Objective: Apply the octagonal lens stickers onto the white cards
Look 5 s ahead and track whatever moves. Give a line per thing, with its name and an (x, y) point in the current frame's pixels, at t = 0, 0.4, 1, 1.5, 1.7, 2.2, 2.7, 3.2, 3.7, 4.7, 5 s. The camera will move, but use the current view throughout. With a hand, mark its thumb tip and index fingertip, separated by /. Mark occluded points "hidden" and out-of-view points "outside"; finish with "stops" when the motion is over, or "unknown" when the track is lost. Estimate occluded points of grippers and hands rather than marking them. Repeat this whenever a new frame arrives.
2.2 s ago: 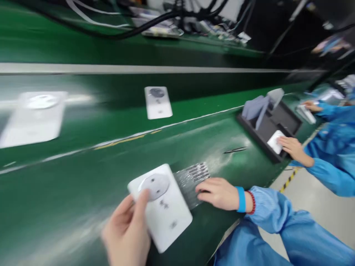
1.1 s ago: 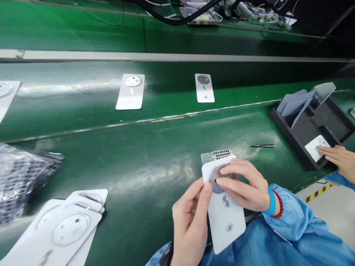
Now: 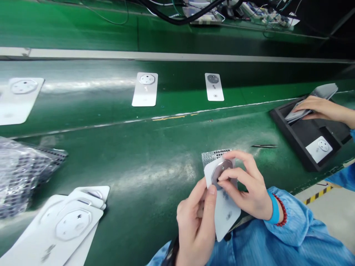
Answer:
white card with octagonal lens: (223, 198) (223, 197) (226, 199) (226, 204) (225, 202) (242, 157) (253, 150) (252, 168) (227, 200) (225, 208) (230, 201)
white card with octagonal lens: (214, 86) (214, 86) (214, 86) (214, 86) (214, 86) (235, 83) (237, 84) (156, 143) (151, 147) stops
left hand: (216, 186)/(222, 178) (216, 188)/(222, 179) (221, 187)/(228, 181) (221, 188)/(224, 178) (217, 178)/(208, 158) (234, 87)/(226, 82) (237, 82)/(232, 79) (158, 149)/(139, 149) (231, 176)/(230, 175) (215, 200)/(217, 188) unknown
right hand: (223, 179)/(221, 183) (222, 178)/(218, 175) (220, 179)/(216, 161) (220, 182)/(214, 163) (220, 175)/(217, 161) (253, 135)/(249, 130) (266, 133)/(260, 129) (257, 146)/(253, 137) (223, 166)/(220, 153) unknown

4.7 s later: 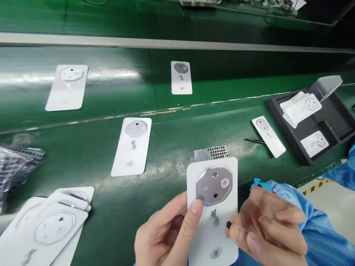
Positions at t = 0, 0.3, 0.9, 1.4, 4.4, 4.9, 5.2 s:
white card with octagonal lens: (213, 214) (219, 208) (221, 206) (224, 207) (314, 144) stops
white card with octagonal lens: (181, 78) (181, 78) (181, 78) (181, 78) hidden (187, 147) (194, 157)
clear sheet of black stickers: (211, 154) (211, 154) (211, 154) (211, 154) (215, 168) (218, 166) (217, 170)

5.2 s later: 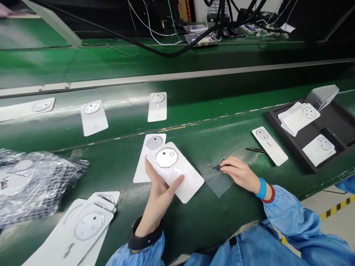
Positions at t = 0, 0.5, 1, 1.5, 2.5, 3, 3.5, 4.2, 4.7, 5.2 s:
white card with octagonal lens: (198, 164) (207, 178) (207, 178) (207, 178) (206, 189) (205, 199) (175, 189) (215, 185) (215, 185) (192, 188)
clear sheet of black stickers: (220, 177) (216, 175) (213, 165) (216, 165) (227, 176) (224, 173) (222, 172) (218, 166) (218, 167) (224, 167)
right hand: (226, 170)/(220, 172) (218, 174)/(210, 177) (214, 173)/(209, 176) (216, 176)/(212, 175) (218, 180)/(205, 181) (226, 188)/(205, 186) (219, 165)/(218, 163) (219, 170)/(213, 171) (218, 171)/(215, 173) (221, 165)/(220, 168)

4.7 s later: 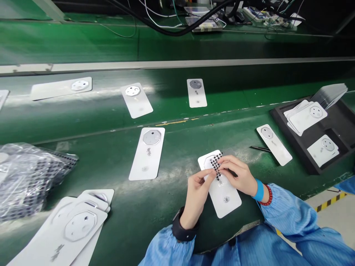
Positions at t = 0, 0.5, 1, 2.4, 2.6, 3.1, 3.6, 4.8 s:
white card with octagonal lens: (220, 184) (195, 190) (216, 196) (329, 143) (322, 150) stops
white card with octagonal lens: (196, 93) (196, 93) (196, 93) (196, 93) (196, 93) (225, 86) (231, 83) (215, 173)
clear sheet of black stickers: (221, 166) (227, 167) (232, 165) (232, 165) (232, 165) (232, 165) (229, 162) (221, 162)
left hand: (218, 172)/(220, 172) (190, 181)/(171, 163) (214, 188)/(219, 181) (219, 138)/(212, 127) (219, 107)/(215, 98) (227, 87)/(220, 85) (231, 86)/(226, 79) (219, 172)/(223, 177)
right hand: (221, 170)/(218, 172) (225, 165)/(224, 168) (219, 181)/(208, 184) (327, 133)/(322, 135) (329, 139)/(333, 143) (253, 158)/(252, 146) (232, 159)/(228, 156) (223, 172)/(219, 174)

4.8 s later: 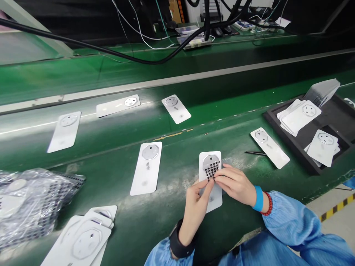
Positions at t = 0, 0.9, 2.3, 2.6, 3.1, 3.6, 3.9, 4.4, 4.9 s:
white card with octagonal lens: (210, 182) (210, 188) hidden (216, 194) (216, 194) (216, 194) (216, 194) (207, 202) (213, 206)
clear sheet of black stickers: (215, 171) hidden (224, 181) (223, 175) (223, 168) (224, 168) (224, 169) (229, 175) (229, 175)
left hand: (214, 180)/(220, 185) (213, 192)/(204, 181) unknown
right hand: (218, 181)/(214, 183) (219, 180)/(210, 182) (225, 179)/(222, 171) (228, 177)/(223, 172) (223, 180)/(219, 181) (224, 182)/(218, 181) (223, 182)/(218, 181) (219, 184)/(212, 189) (218, 191)/(207, 194)

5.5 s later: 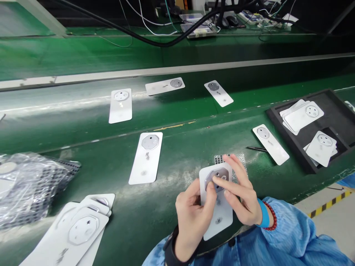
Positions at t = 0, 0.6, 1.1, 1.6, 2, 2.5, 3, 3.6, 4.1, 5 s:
white card with octagonal lens: (216, 200) (334, 145) (322, 148) (324, 149) (332, 152) (332, 152) hidden hidden hidden hidden
white card with octagonal lens: (219, 93) (219, 93) (219, 93) (219, 93) (232, 90) (235, 91) (242, 94) hidden hidden (246, 121)
white card with octagonal lens: (165, 86) (165, 86) (165, 86) (165, 86) (165, 86) (165, 86) (165, 86) (165, 86) (165, 86) (203, 81)
white card with octagonal lens: (120, 106) (120, 106) (120, 106) (120, 106) (120, 106) (120, 106) (120, 106) (113, 134) (108, 152) (119, 146)
right hand: (230, 189)/(216, 176) (330, 141)/(328, 141) (308, 143)/(312, 139) (316, 139)/(312, 135) (241, 103)/(244, 97) (241, 98)/(243, 95) (239, 112)/(239, 111) unknown

